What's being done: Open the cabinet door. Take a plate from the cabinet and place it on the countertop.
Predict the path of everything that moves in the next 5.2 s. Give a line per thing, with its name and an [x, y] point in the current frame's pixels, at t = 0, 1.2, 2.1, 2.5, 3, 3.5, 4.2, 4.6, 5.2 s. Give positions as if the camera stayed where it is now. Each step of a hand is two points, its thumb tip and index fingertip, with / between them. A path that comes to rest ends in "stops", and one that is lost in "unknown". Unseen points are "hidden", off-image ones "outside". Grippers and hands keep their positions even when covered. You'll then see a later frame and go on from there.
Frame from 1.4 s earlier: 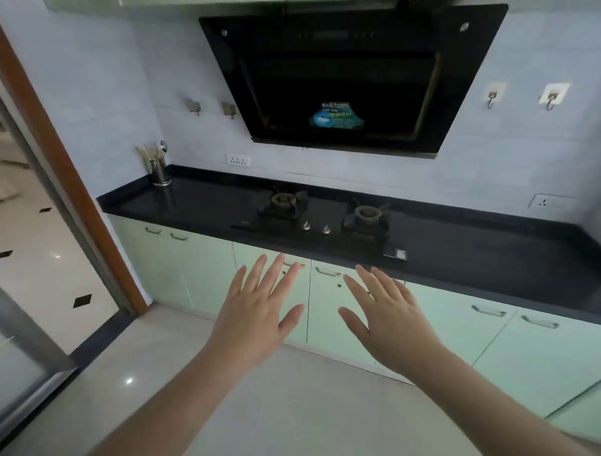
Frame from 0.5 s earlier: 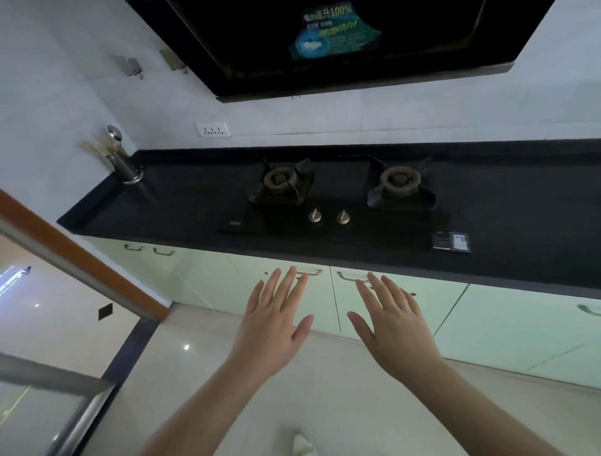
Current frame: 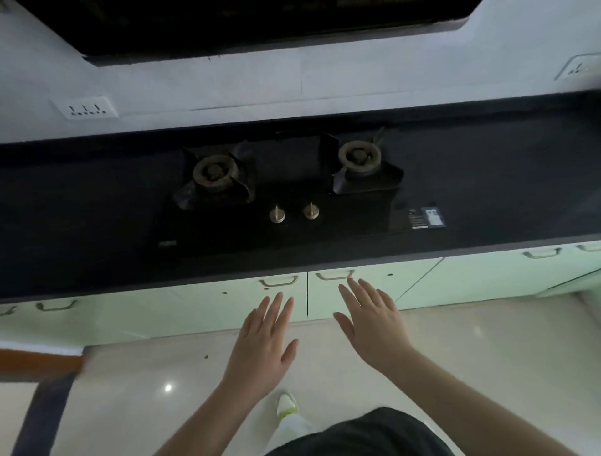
pale green cabinet door: [235, 304] [238, 307] [228, 324] [221, 327] [220, 333] [212, 341] [193, 342] [195, 329] [191, 351]
pale green cabinet door: [368, 290] [370, 289] [394, 312] [406, 318] [427, 323] [444, 323] stops
left hand: [296, 336]/[289, 296] [297, 298]/[288, 280] [279, 369]/[261, 384] [269, 384]/[251, 356] [264, 408]/[257, 394] outside/[205, 449] outside [181, 429]/[179, 410] [261, 379]/[258, 348]
right hand: [335, 311]/[341, 283] [316, 295]/[323, 276] [355, 355]/[374, 354] [406, 399]/[394, 361] [450, 417]/[449, 390] [393, 413]/[397, 382] [303, 425]/[311, 387] [314, 424]/[324, 386] [342, 370]/[349, 338]

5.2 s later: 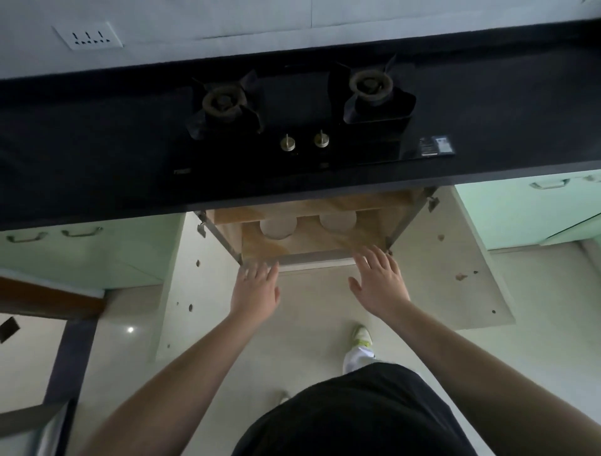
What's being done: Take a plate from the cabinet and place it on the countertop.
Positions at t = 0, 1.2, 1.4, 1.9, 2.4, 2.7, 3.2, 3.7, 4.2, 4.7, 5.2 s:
white plate with cartoon rim: [337, 220] [337, 220] [337, 220] [337, 220] [337, 220] [336, 221] [337, 221] [337, 231] [334, 247] [330, 260] [311, 285]
left hand: [275, 288]/[271, 264] [330, 245]/[324, 233] [332, 243]/[328, 233] [328, 239]/[324, 228] [326, 232]/[321, 221] [321, 221]/[316, 215] [318, 213]/[323, 218] [317, 224]/[322, 228] [317, 254]/[319, 246] [308, 273]/[310, 261] [271, 300]/[278, 279]
right hand: [350, 276]/[357, 251] [343, 242]/[348, 230] [346, 241]/[351, 230] [342, 234]/[346, 222] [344, 231]/[348, 219] [344, 225]/[348, 212] [356, 222]/[354, 216] [356, 236]/[352, 227] [357, 256]/[354, 245] [361, 270]/[351, 254] [359, 295]/[346, 265]

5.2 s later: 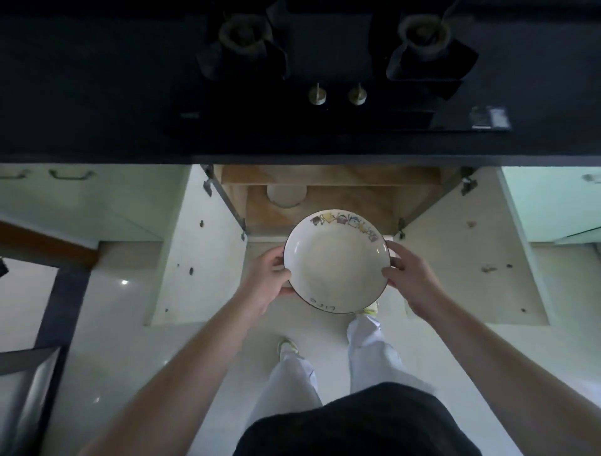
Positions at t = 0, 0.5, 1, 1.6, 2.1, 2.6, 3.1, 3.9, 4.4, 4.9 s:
white plate with cartoon rim: [336, 261] [423, 273] outside [412, 403] outside outside outside outside outside outside
left hand: [287, 273]/[296, 251] [329, 263]/[353, 229] [505, 291]/[531, 253] [249, 417]/[266, 346] outside outside outside outside outside outside
right hand: [385, 277]/[375, 243] [482, 289]/[481, 251] outside [524, 325]/[505, 298] [148, 321]/[85, 306] [48, 231]/[8, 207] outside outside outside outside

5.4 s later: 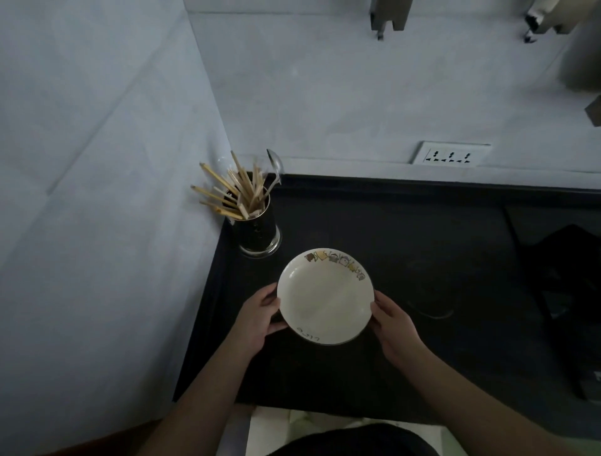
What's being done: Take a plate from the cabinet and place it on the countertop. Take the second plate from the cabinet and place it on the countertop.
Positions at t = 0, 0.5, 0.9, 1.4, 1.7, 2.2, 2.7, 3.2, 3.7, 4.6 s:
left hand: [282, 298]/[278, 283] [284, 292]/[280, 277] [283, 290]/[278, 274] [295, 276]/[297, 264] [359, 324]/[365, 302] outside outside unknown
right hand: [371, 304]/[371, 291] [367, 301]/[369, 289] [365, 299]/[368, 287] [395, 316]/[395, 305] [432, 359]/[429, 343] outside outside outside unknown

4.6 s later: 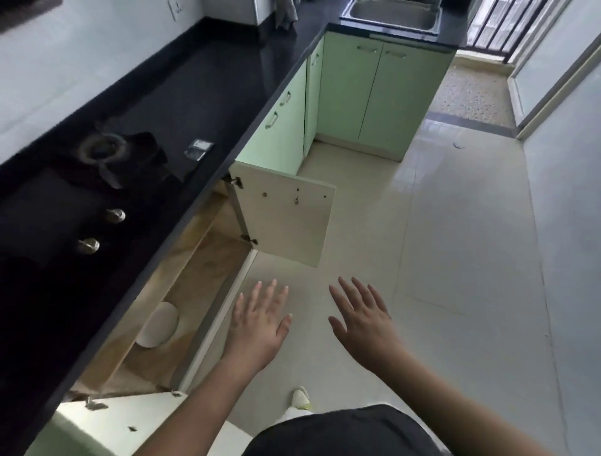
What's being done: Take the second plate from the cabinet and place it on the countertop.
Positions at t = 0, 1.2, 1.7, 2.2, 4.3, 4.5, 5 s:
white plate with cartoon rim: [157, 324] [157, 324] [157, 324] [157, 324] [164, 325] [170, 325] [197, 327]
left hand: [287, 311]/[282, 279] [209, 328]/[180, 329] [187, 363]/[159, 362] [174, 335]/[154, 341] [164, 348]/[163, 347] [173, 344]/[167, 345] [200, 355]/[194, 353]
right hand: [330, 313]/[333, 285] [238, 278]/[221, 264] [213, 305]/[195, 291] [185, 310]/[169, 301] [179, 310]/[175, 309] [185, 310]/[179, 310] [215, 310]/[210, 310]

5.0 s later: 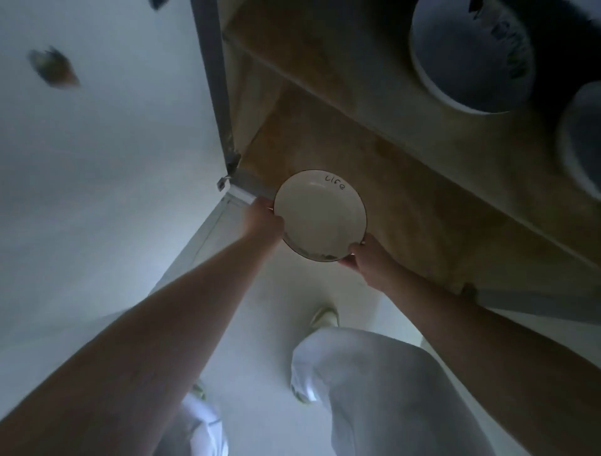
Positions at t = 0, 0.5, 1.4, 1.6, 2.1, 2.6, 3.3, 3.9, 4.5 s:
white plate with cartoon rim: [320, 215] [306, 275] hidden hidden hidden hidden hidden hidden hidden
left hand: [273, 224]/[279, 212] [222, 325]/[215, 291] unknown
right hand: [347, 248]/[346, 235] [376, 339]/[364, 300] unknown

